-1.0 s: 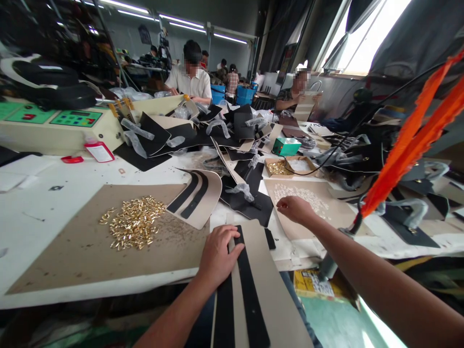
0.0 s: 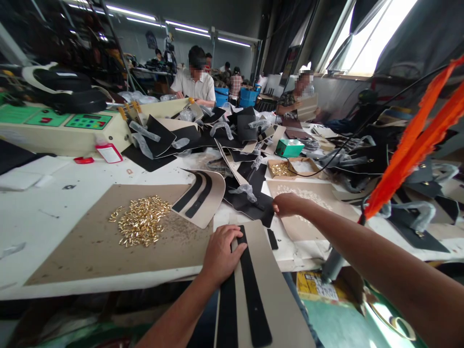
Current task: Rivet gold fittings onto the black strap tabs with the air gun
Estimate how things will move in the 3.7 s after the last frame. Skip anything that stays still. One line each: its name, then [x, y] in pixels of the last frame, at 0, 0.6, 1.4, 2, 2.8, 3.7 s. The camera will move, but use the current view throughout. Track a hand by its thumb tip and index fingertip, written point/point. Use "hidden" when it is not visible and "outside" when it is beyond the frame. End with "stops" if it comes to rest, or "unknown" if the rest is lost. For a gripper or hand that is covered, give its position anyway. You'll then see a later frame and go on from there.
right hand: [279, 213]/[277, 212] [292, 208]/[290, 211] [288, 215]/[288, 217] [289, 219]/[289, 224] [285, 223]/[283, 223] [285, 221]/[285, 222]

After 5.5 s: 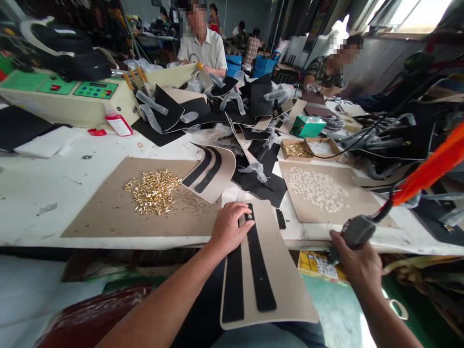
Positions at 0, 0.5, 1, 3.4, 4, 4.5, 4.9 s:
beige and black bag panel with straps: [261, 266] [264, 273] [263, 271] [211, 300] [167, 312] [177, 295] [201, 297]
gray air gun on orange tether: [353, 235] [308, 178] [290, 183] hidden hidden [375, 240] [375, 240]
small gold fitting: hidden hidden hidden hidden [165, 204] [234, 201] [248, 213]
left hand: [250, 222]/[252, 215] [253, 223]/[252, 216] [252, 223]/[251, 217] [179, 271]/[197, 252] [144, 306]/[165, 288] [162, 286]/[173, 270] [187, 287]/[194, 269]
right hand: [335, 230]/[344, 236] [267, 184]/[270, 175] [246, 192]/[252, 194] unknown

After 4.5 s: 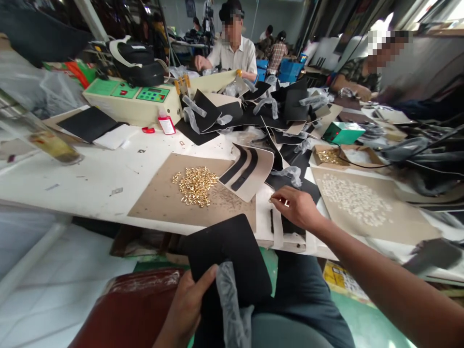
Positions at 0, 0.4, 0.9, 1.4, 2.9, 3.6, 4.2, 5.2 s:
beige and black bag panel with straps: [228, 276] [251, 281] [261, 283] [259, 282] [299, 295] [301, 266] [301, 263] [298, 255]
small gold fitting: [274, 199] [285, 212] [288, 216] [284, 216] hidden hidden hidden hidden
small metal backing washer: hidden hidden hidden hidden [295, 320] [303, 285] [304, 283] [295, 278]
left hand: [218, 265]/[220, 254] [241, 269]/[240, 256] [253, 273]/[251, 260] [250, 272]/[250, 261] [293, 247]/[286, 236] [283, 215]/[279, 210] [280, 214]/[281, 189] [288, 223]/[289, 211]
right hand: [271, 200]/[269, 202] [290, 214]/[287, 216] [294, 217]/[290, 217] [288, 218]/[284, 219] [310, 248]/[298, 243] [296, 216]/[299, 224] [294, 216]/[297, 220] [343, 202]/[338, 204]

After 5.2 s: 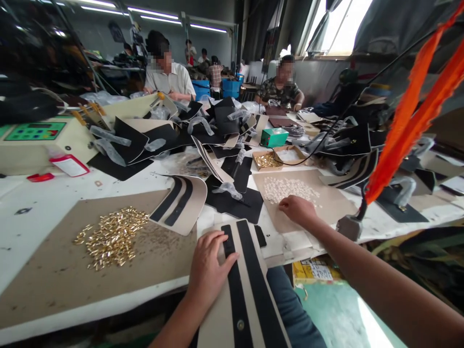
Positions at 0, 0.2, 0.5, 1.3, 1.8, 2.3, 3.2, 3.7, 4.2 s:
beige and black bag panel with straps: [243, 290] [244, 299] [246, 303] [247, 308] [246, 302] [247, 304] [246, 316] [244, 316] [248, 313]
gray air gun on orange tether: [348, 230] [348, 230] [348, 230] [348, 230] [348, 230] hidden hidden [234, 212] [229, 205]
small metal backing washer: [241, 325] [242, 327] [243, 330] [244, 330] [244, 329] [244, 328] [244, 334] stops
small metal backing washer: hidden [279, 208] [267, 211] [227, 242] [228, 247] [227, 246] hidden hidden hidden
left hand: [232, 251]/[228, 239] [233, 254]/[229, 241] [235, 258]/[229, 243] [236, 259]/[228, 242] [235, 258]/[230, 242] [237, 260]/[231, 241] [238, 261]/[231, 245] [238, 257]/[231, 245] [238, 261]/[229, 244]
right hand: [282, 207]/[280, 209] [281, 207]/[282, 211] [268, 213]/[269, 217] [228, 241]/[230, 245] [343, 253]/[350, 253] unknown

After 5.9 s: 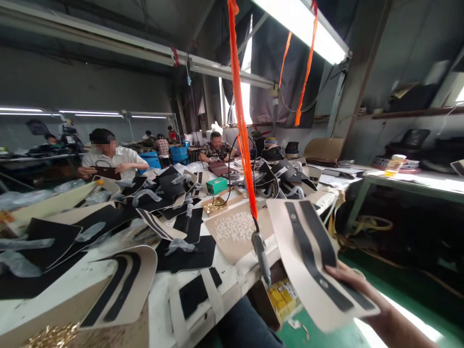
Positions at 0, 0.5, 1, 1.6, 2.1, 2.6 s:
beige and black bag panel with straps: [315, 261] [297, 182] hidden hidden hidden hidden
beige and black bag panel with straps: [122, 285] [122, 285] [122, 285] [121, 292] outside outside
right hand: [324, 263]/[315, 262] [274, 184]/[275, 185] [174, 250]/[178, 252] [131, 251]/[140, 259] outside outside

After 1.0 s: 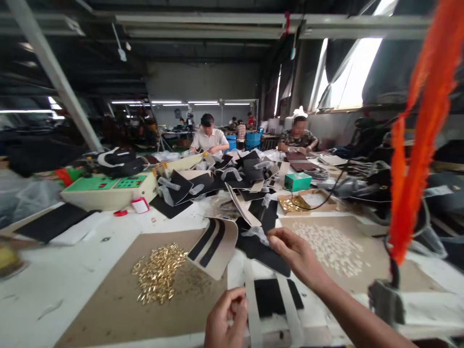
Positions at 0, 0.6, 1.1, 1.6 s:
beige and black bag panel with straps: [215, 246] [220, 249] outside outside
left hand: [247, 300]/[247, 294] [204, 306]/[204, 296] outside outside
right hand: [271, 240]/[269, 241] [231, 218]/[232, 227] [205, 330]/outside [168, 308]/[170, 306]

